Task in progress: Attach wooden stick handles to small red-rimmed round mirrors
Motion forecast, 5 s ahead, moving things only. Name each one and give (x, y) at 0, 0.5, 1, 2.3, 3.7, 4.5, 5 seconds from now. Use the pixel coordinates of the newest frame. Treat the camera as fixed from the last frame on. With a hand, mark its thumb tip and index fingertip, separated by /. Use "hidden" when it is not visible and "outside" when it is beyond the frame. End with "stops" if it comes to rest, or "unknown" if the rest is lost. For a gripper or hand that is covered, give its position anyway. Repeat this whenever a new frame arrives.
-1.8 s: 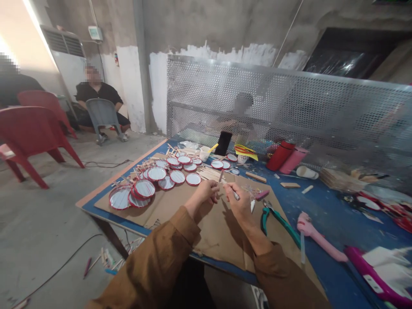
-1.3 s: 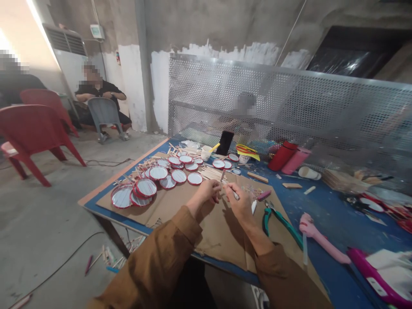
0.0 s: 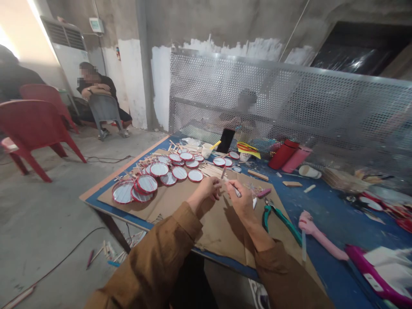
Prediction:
slim silver craft knife: (235, 190) (234, 189) (234, 189) (235, 188) (240, 184) stops
right hand: (228, 183)/(224, 186) (227, 183)/(224, 187) (227, 183)/(224, 187) (227, 183)/(224, 186) (236, 179)/(235, 179) (237, 178)/(235, 178) (233, 180)/(230, 185)

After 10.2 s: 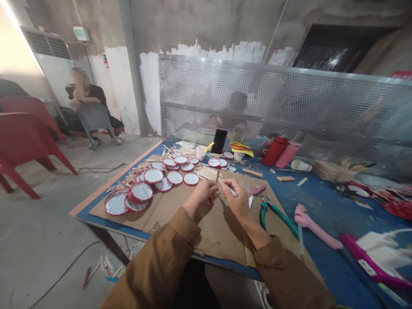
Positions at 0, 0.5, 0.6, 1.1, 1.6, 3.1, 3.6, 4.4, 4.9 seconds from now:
slim silver craft knife: (230, 189) (232, 189) (231, 189) (233, 190) (229, 190) (229, 189) (230, 189) (230, 188) (244, 183)
right hand: (224, 184)/(222, 186) (225, 183)/(223, 185) (224, 184)/(222, 186) (227, 182)/(225, 186) (222, 184)/(221, 186) (222, 185)/(220, 186) (223, 184)/(222, 185) (223, 184)/(222, 186) (237, 177)/(236, 176)

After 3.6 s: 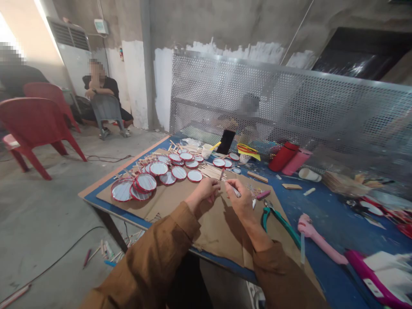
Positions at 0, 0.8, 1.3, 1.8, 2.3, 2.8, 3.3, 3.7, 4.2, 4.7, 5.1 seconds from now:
slim silver craft knife: (233, 189) (234, 188) (248, 184) (236, 190) stops
right hand: (226, 184)/(225, 184) (227, 183)/(225, 185) (242, 178)/(241, 177) (231, 183)/(227, 188) (228, 184)/(225, 188) stops

